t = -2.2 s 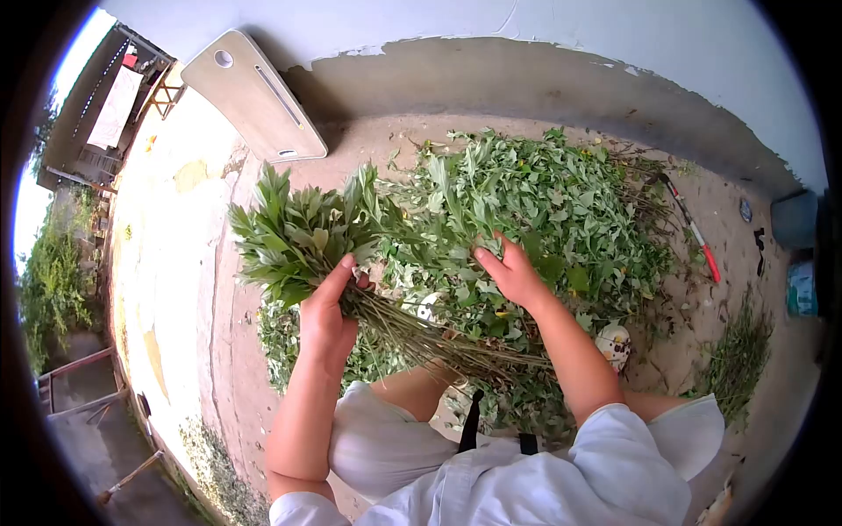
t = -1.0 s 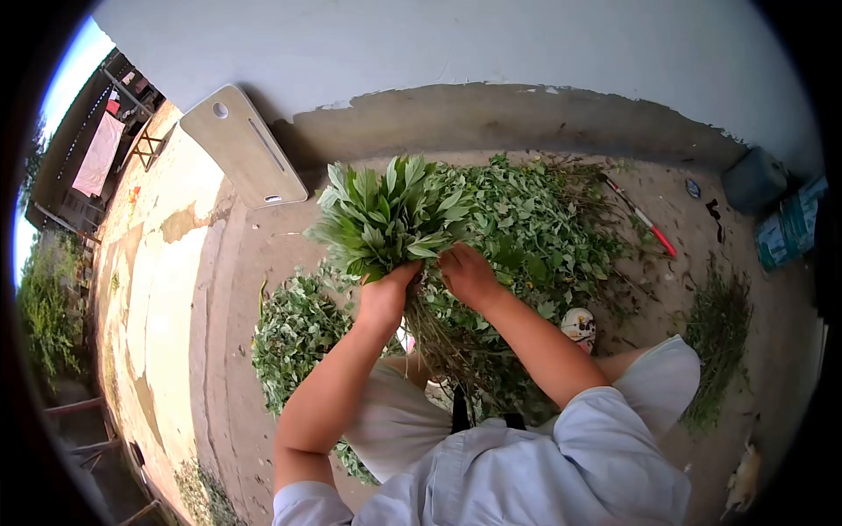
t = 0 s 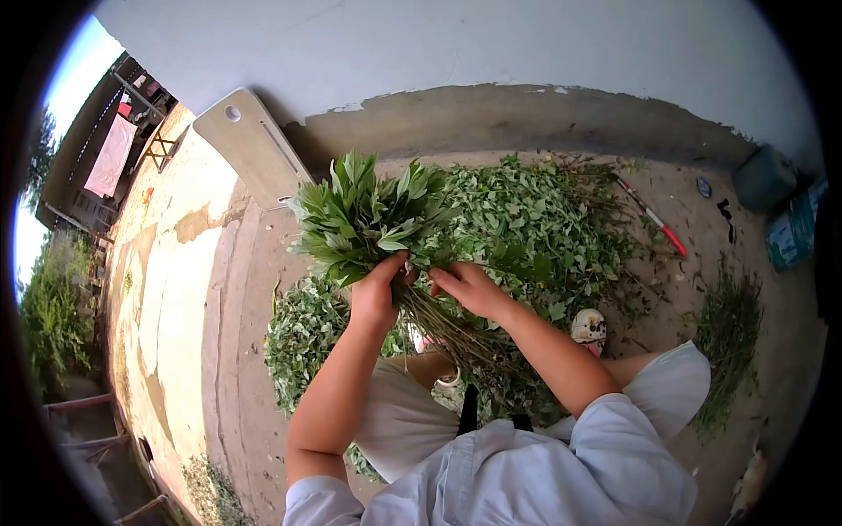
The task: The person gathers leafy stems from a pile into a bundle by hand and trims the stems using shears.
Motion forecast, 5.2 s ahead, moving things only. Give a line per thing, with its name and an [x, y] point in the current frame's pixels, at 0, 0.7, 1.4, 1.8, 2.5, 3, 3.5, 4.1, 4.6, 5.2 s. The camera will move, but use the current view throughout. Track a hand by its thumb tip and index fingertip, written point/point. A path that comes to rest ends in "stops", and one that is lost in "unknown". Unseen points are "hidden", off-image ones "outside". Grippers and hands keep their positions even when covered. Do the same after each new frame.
bundle of leafy stems: [395, 260] [414, 268] [401, 264] [345, 277] [354, 270] [346, 280] [369, 272] [358, 265] [345, 257] [396, 248]
left hand: [398, 255]/[391, 241] [425, 282]/[427, 276] [408, 271]/[409, 254] [335, 268]/[341, 268] [356, 262]/[357, 259] [341, 262]/[345, 261] [373, 267]/[372, 262] [356, 254]/[359, 253] [356, 245]/[350, 230] [403, 241]/[407, 218]
right hand: [432, 278]/[440, 285] [477, 293]/[475, 286] [442, 285]/[444, 275] [540, 281]/[543, 274] [408, 276]/[414, 278] [490, 268]/[486, 276] [448, 290]/[453, 279] [402, 296]/[395, 252] [384, 304]/[381, 249] [423, 241]/[417, 228]

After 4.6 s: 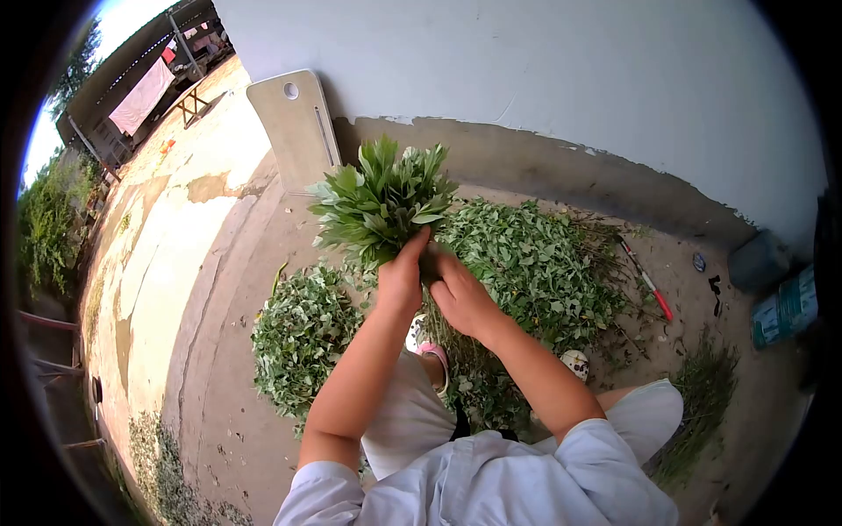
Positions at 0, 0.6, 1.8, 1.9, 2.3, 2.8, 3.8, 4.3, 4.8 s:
bundle of leafy stems: [405, 239] [460, 239] [582, 68] [539, 62] [448, 73] [458, 79] [299, 119] [240, 132] [297, 198]
left hand: [421, 230]/[415, 218] [474, 232]/[474, 218] [579, 131]/outside [556, 115]/[498, 5] [487, 96]/[467, 81] [495, 81]/[478, 102] [254, 67]/[261, 83] [182, 81]/[188, 95] [305, 214]/[292, 224]
right hand: [428, 288]/[435, 242] [488, 237]/[473, 231] outside/[583, 7] [557, 2]/[528, 8] [457, 16]/[410, 22] [460, 27]/[435, 45] [438, 224]/[451, 225] [499, 280]/[494, 273] [562, 362]/[562, 364]

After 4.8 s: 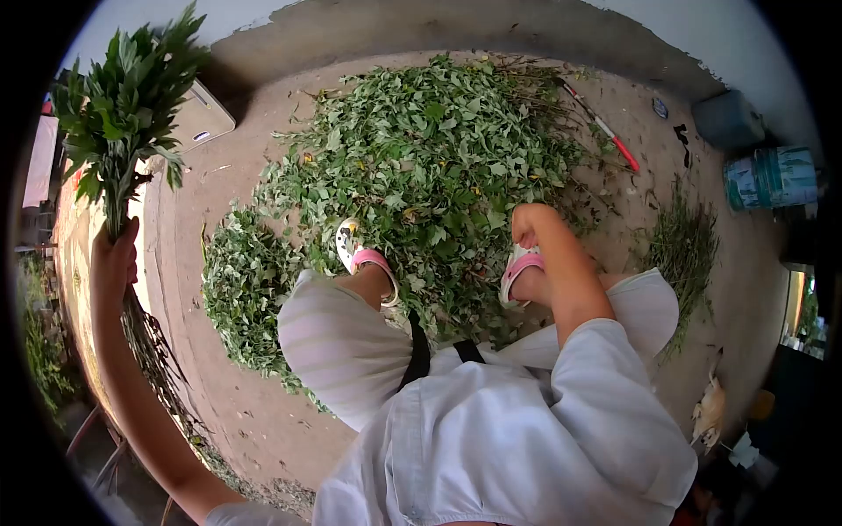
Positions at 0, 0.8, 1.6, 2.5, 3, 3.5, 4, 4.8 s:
bundle of leafy stems: [118, 210] [300, 248] [269, 267] [244, 266] [237, 275] [212, 349] [161, 332] [718, 179]
orange-handled shears: hidden hidden [405, 260] [288, 257] [287, 263] [266, 265] [434, 290] hidden
left hand: [134, 220]/[128, 239] [313, 272]/[304, 275] [285, 267]/[278, 275] [249, 275]/[246, 271] [244, 286]/[243, 282] [237, 308]/[233, 305] [201, 295]/[198, 290] [604, 306]/[642, 292]
right hand: [518, 241]/[519, 243] [471, 265]/[473, 253] [378, 272]/[383, 259] [252, 265]/[262, 267] [258, 276]/[261, 269] [239, 282]/[253, 273] [428, 290]/[425, 273] [709, 216]/[700, 199]

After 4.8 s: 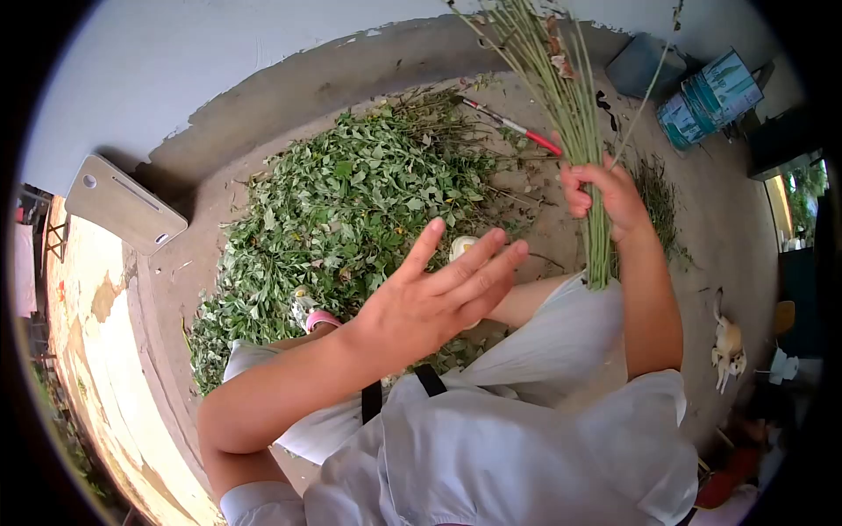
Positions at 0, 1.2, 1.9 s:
left hand: [463, 307]/[502, 281] [302, 295]/[298, 281] [325, 286]/[318, 263]
right hand: [579, 169]/[564, 156] [434, 205]/[436, 213] [678, 130]/[663, 133]

